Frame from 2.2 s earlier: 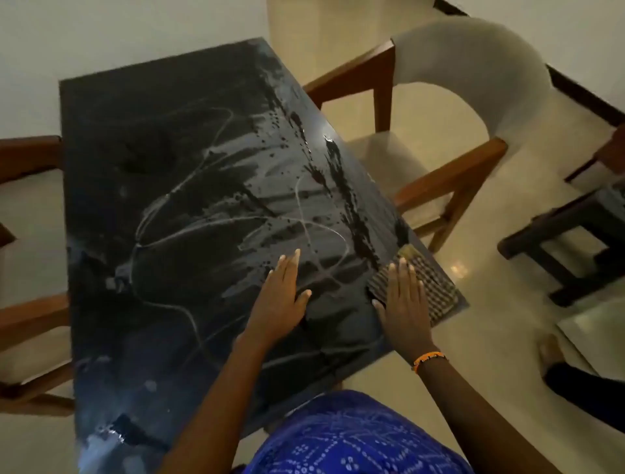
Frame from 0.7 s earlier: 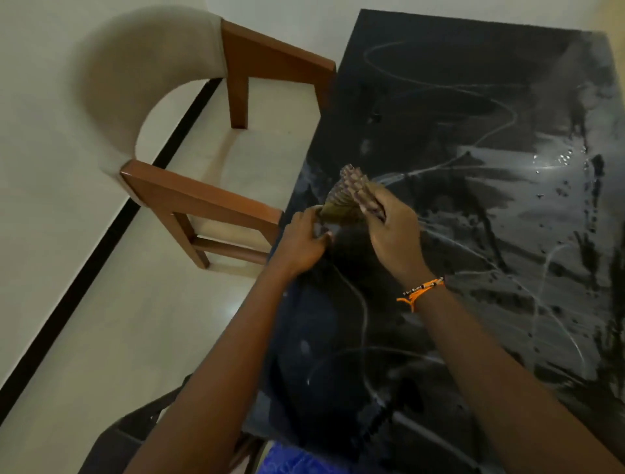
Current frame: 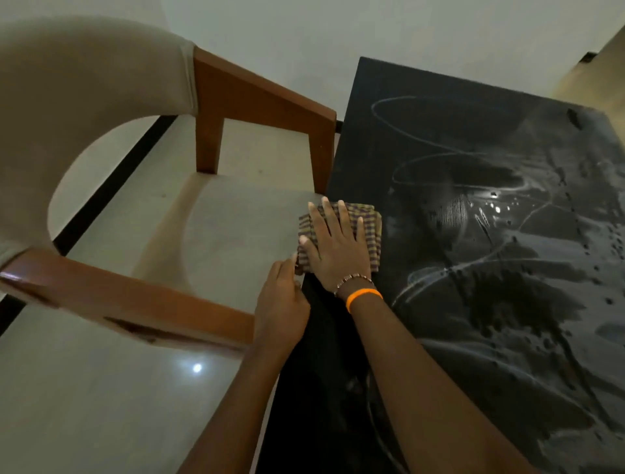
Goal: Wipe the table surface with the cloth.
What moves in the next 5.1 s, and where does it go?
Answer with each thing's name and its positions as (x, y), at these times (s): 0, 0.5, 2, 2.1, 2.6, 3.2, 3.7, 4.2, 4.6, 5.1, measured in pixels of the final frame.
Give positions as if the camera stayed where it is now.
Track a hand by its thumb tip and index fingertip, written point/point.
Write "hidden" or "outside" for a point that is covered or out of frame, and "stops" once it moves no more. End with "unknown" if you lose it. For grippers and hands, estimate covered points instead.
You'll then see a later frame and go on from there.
checkered cloth: (340, 237) (472, 218) (393, 279) (450, 290) outside (519, 233) outside outside outside outside
left hand: (291, 282)/(300, 260) (322, 256)/(312, 231) (351, 265)/(349, 231) (398, 272)/(400, 239) (543, 330)/(509, 276) (541, 331)/(511, 275) (582, 352)/(551, 294) outside outside outside
right hand: (303, 237)/(312, 204) (446, 212)/(463, 189) (358, 298)/(354, 260) (420, 304)/(416, 265) outside (495, 240)/(493, 210) outside outside outside outside

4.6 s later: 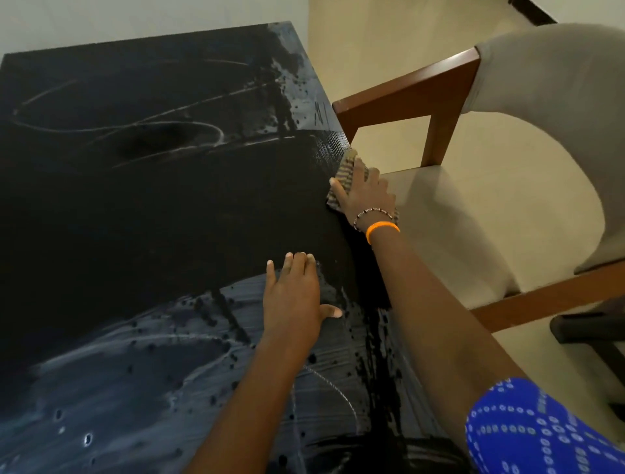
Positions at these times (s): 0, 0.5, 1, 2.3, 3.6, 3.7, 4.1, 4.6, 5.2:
checkered cloth: (350, 184) (404, 309) (208, 304) (4, 307) outside outside outside outside (147, 387)
left hand: (341, 301)/(309, 244) (334, 301)/(303, 251) (100, 366)/(86, 326) outside outside outside outside outside outside
right hand: (335, 179)/(359, 160) (369, 301)/(398, 272) (160, 320)/(178, 273) outside outside outside outside outside (122, 408)/(137, 351)

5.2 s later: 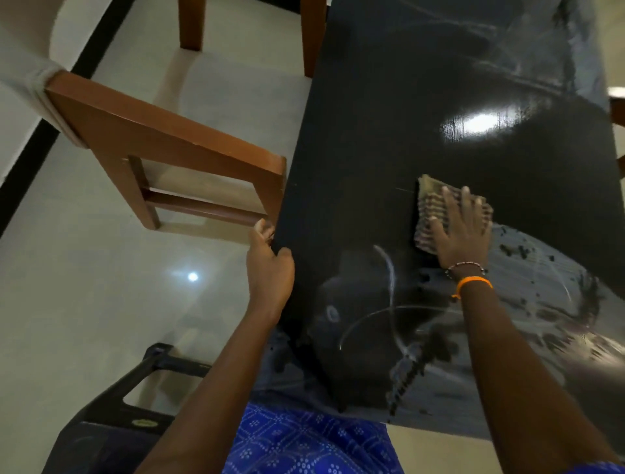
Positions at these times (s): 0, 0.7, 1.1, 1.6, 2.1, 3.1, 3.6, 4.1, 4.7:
checkered cloth: (453, 217) (362, 238) (575, 284) (459, 228) (624, 282) (610, 221) (624, 325) (607, 290) (579, 327)
left hand: (283, 247)/(267, 216) (327, 257)/(326, 227) (461, 293)/(467, 262) (447, 300)/(461, 280) (555, 321)/(564, 303) (579, 314)/(586, 286) (594, 342)/(603, 315) (555, 328)/(569, 305) (537, 339)/(553, 332)
right hand: (431, 221)/(446, 193) (340, 256)/(346, 217) (543, 280)/(569, 259) (433, 239)/(441, 206) (595, 276)/(620, 257) (609, 219)/outside (609, 327)/outside (578, 280)/(602, 260) (554, 342)/(561, 306)

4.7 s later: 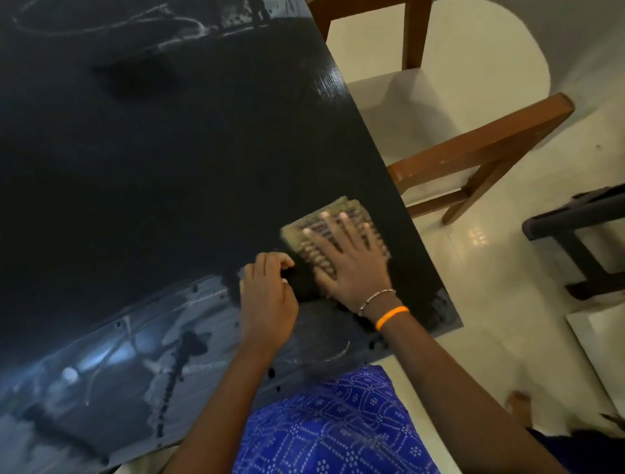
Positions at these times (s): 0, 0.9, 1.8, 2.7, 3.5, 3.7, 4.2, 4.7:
checkered cloth: (334, 240) (391, 320) (293, 300) (219, 286) (8, 388) (0, 302) outside outside
left hand: (278, 282)/(289, 266) (290, 343)/(298, 332) (95, 429)/(104, 411) (29, 456)/(37, 442) outside outside outside/(5, 445) outside
right hand: (316, 269)/(310, 230) (359, 333)/(379, 297) (262, 302)/(279, 266) (187, 295)/(198, 257) outside/(5, 382) outside/(1, 296) outside/(3, 329) outside

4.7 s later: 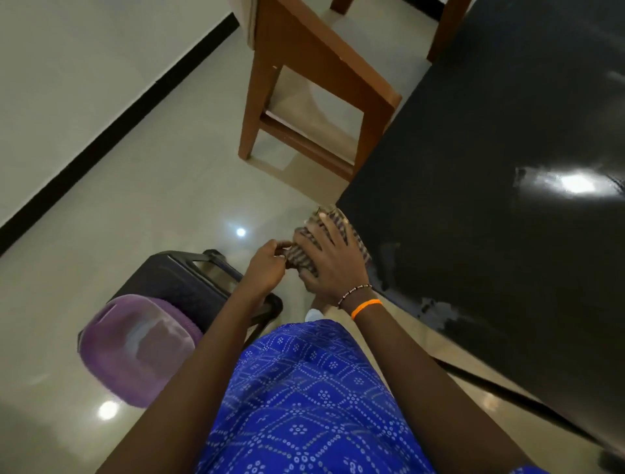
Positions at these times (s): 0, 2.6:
left hand: (284, 256)/(291, 244) (471, 383)/(479, 381)

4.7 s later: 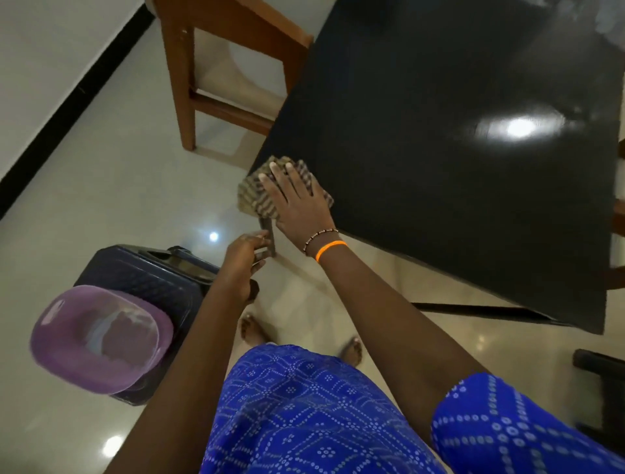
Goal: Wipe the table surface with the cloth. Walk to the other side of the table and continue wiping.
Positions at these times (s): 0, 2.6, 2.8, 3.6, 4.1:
checkered cloth: (281, 188) hidden (174, 172) (310, 87) (283, 126)
left hand: (260, 241)/(270, 232) (213, 227)/(222, 217) (194, 230)/(205, 223) (238, 149)/(247, 150) (226, 124)/(230, 128)

